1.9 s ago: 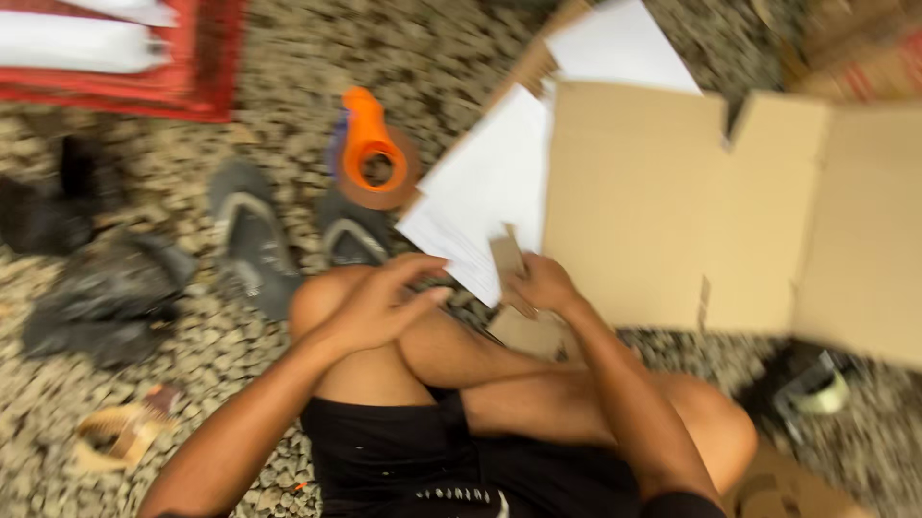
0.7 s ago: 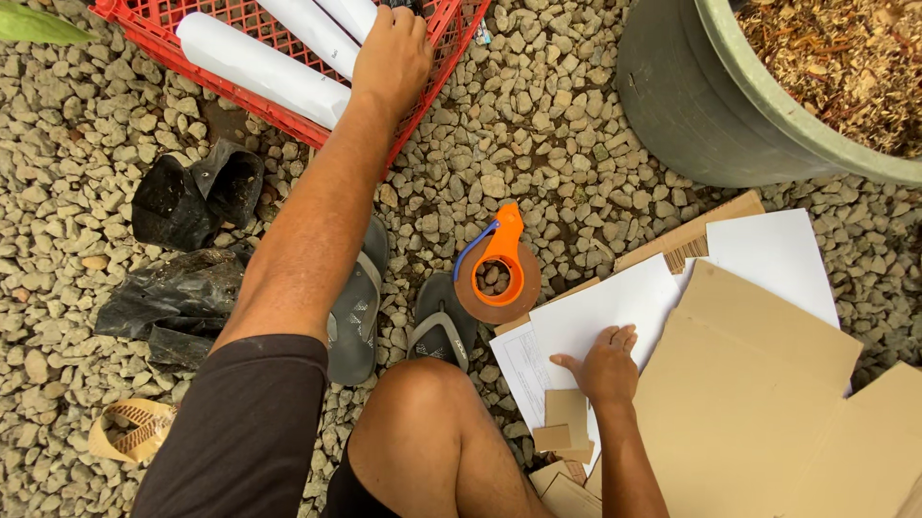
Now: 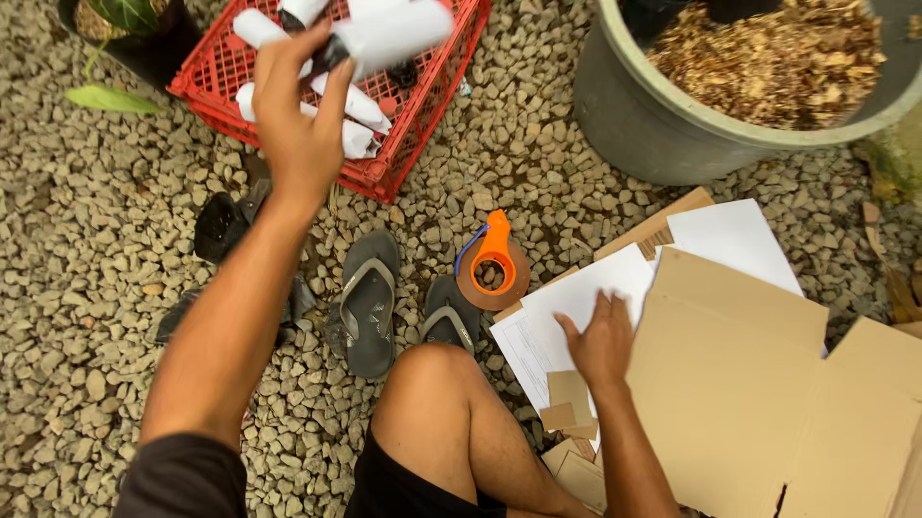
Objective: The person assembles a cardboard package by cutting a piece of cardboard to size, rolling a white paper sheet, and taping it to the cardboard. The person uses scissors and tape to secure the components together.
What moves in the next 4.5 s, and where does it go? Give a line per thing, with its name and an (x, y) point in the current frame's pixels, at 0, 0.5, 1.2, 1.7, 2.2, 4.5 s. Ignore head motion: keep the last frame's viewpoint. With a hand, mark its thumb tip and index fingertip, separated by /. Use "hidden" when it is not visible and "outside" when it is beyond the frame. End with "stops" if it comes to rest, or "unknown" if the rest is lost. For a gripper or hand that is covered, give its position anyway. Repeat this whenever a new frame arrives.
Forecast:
white paper roll wrapped around a plant: (386, 37) (671, 458) outside (644, 422) (639, 469) outside
left hand: (345, 71)/(324, 37) (516, 413)/(555, 398) (577, 469)/(622, 457) (608, 480)/(636, 470) (610, 489)/outside outside
right hand: (552, 317)/(602, 288) (564, 454)/(626, 425) outside (628, 511)/(638, 468) outside outside

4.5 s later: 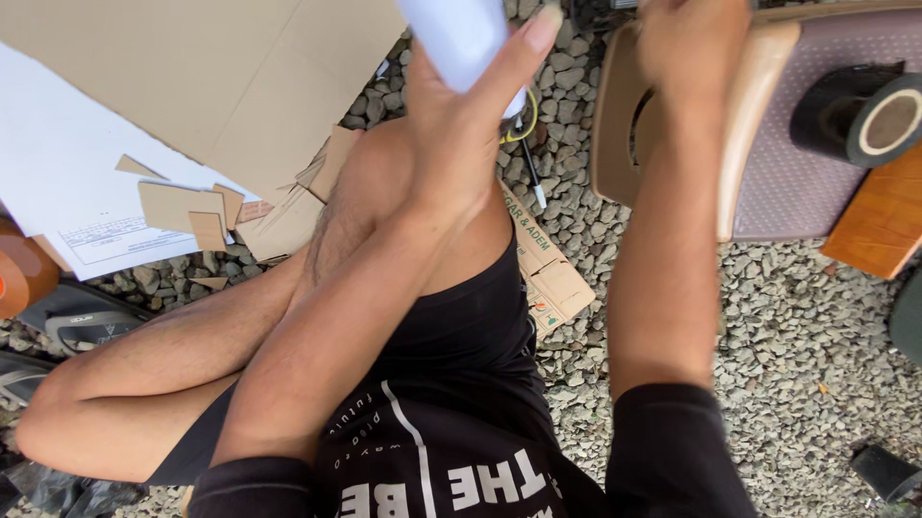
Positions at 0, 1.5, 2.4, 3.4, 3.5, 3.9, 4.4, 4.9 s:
white paper roll wrapped around a plant: (454, 22) (299, 43) (299, 43) outside outside (238, 95) (116, 195) (114, 211)
strip of clear tape: hidden (624, 65) (613, 117) (651, 259) (612, 233) (343, 289) (72, 353) outside
left hand: (539, 42)/(510, 51) outside/(407, 26) (640, 55)/(631, 61) (400, 45)/(404, 19) (366, 81)/(383, 29) (328, 182)/(349, 137) (124, 311)/(215, 187) (115, 317)/(195, 209)
right hand: outside (630, 115)/(618, 142) (609, 166)/(601, 187) (693, 291)/(698, 308) (666, 286)/(683, 296) (405, 404)/(427, 406) (59, 419)/(101, 414) outside/(3, 438)

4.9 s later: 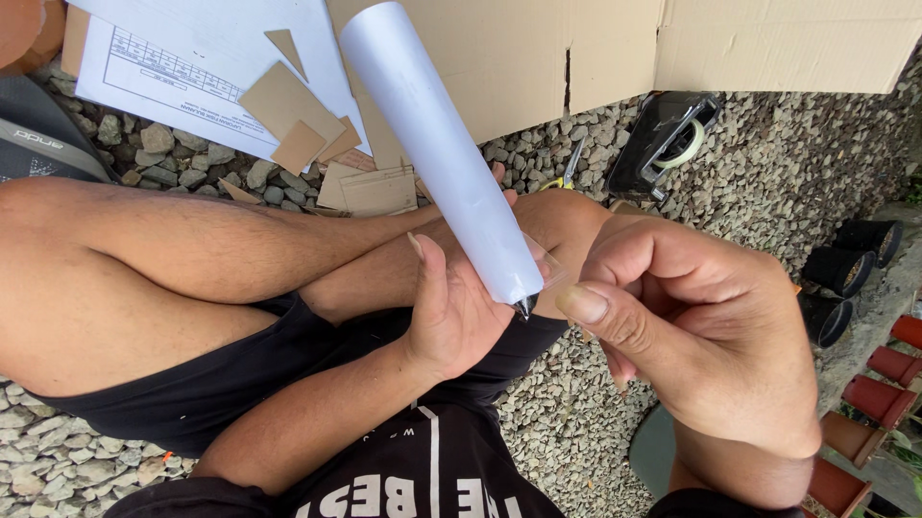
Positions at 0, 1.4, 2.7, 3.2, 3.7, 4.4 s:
white paper roll wrapped around a plant: (439, 155) (320, 169) (488, 201) (522, 208) (574, 254) (471, 209)
strip of clear tape: (547, 268) (511, 350) hidden hidden hidden hidden
left hand: (401, 233)/(512, 196) (402, 258)/(478, 209) (450, 289)/(503, 309) (477, 329)/(504, 322) (477, 375)/(517, 360) (459, 308)/(442, 253)
right hand: (584, 295)/(591, 306) (536, 374)/(544, 375) (527, 381)/(522, 356) (535, 381)/(533, 362) (530, 407)/(566, 380) (408, 302)/(412, 266)

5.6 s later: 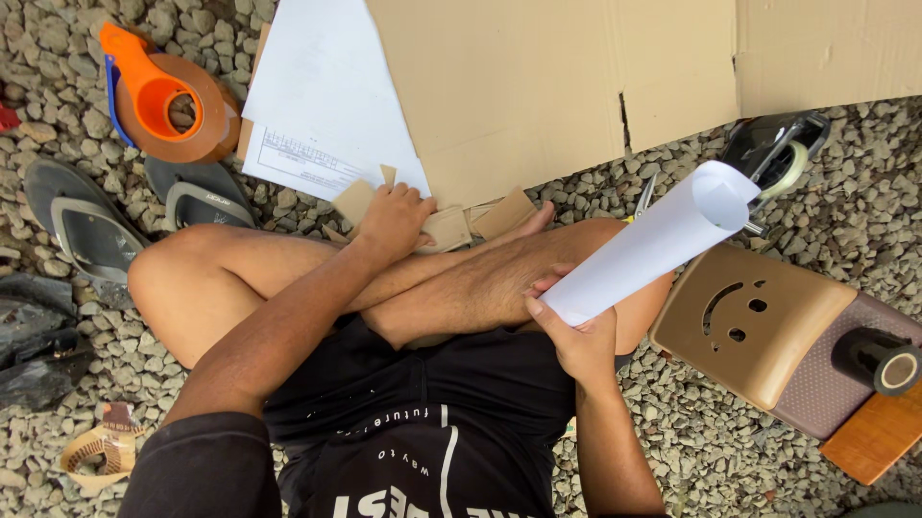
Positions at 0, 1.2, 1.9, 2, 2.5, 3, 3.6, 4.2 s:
white paper roll wrapped around a plant: (648, 248) (860, 150) (840, 177) (849, 152) outside (364, 66) (370, 72) (364, 76)
large flattened cardboard sheet: (677, 58) (675, 26) (577, 35) (585, 19) outside (609, 38) stops
left hand: (433, 246)/(428, 207) (454, 86)/(441, 51) (325, 129)/(306, 110) (325, 119)/(300, 103) (344, 123)/(319, 115) (344, 125)/(323, 124) (343, 128)/(317, 112) (335, 117)/(310, 98)
right hand: (533, 303)/(551, 272) (733, 181)/(753, 177) (714, 214)/(741, 210) (716, 201)/(764, 192) (443, 105)/(475, 84) (353, 140)/(391, 103) (366, 142)/(392, 120) (361, 139)/(395, 110)

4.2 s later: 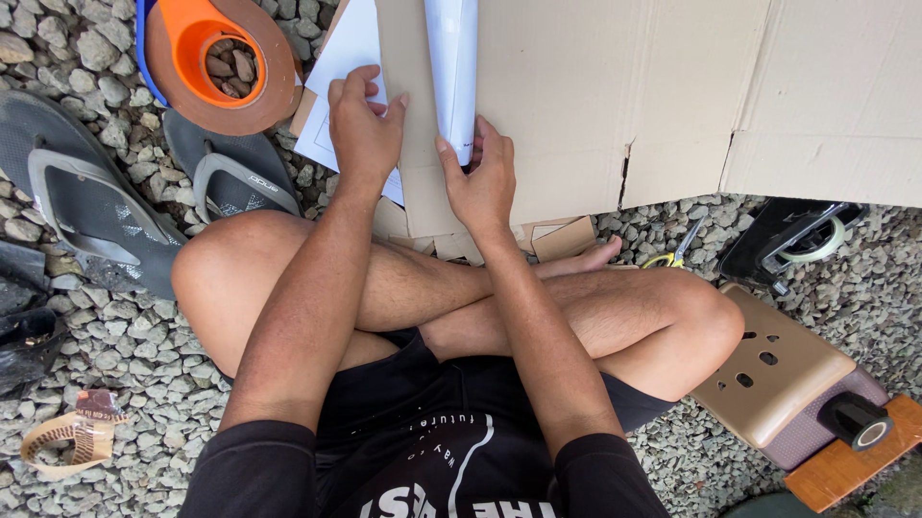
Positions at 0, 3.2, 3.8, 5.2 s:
left hand: (402, 100)/(377, 71) (473, 126)/(431, 68) (415, 84)/(389, 58) (404, 107)/(380, 52)
right hand: (438, 139)/(478, 111) outside (562, 251)/(573, 228) (457, 132)/(487, 94)

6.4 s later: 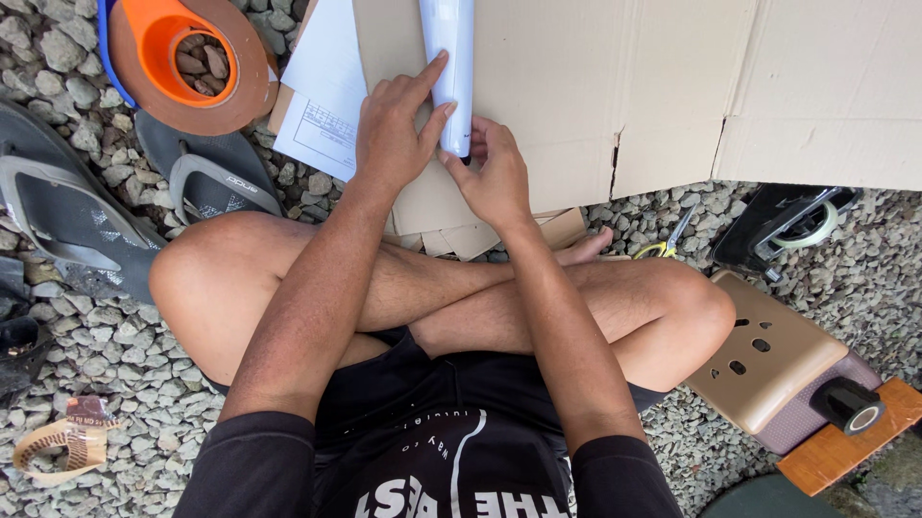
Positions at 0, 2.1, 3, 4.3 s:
white paper roll wrapped around a plant: (449, 55) (432, 82) stops
yellow-handled scissors: (668, 245) (668, 245) (807, 349) (638, 208)
left hand: (450, 109)/(442, 53) (465, 119)/(479, 90) (540, 306)/(550, 278) (522, 282)/(517, 268)
right hand: (442, 155)/(465, 121) (616, 322)/(650, 317) (782, 393)/(777, 392) (617, 216)/(600, 219)

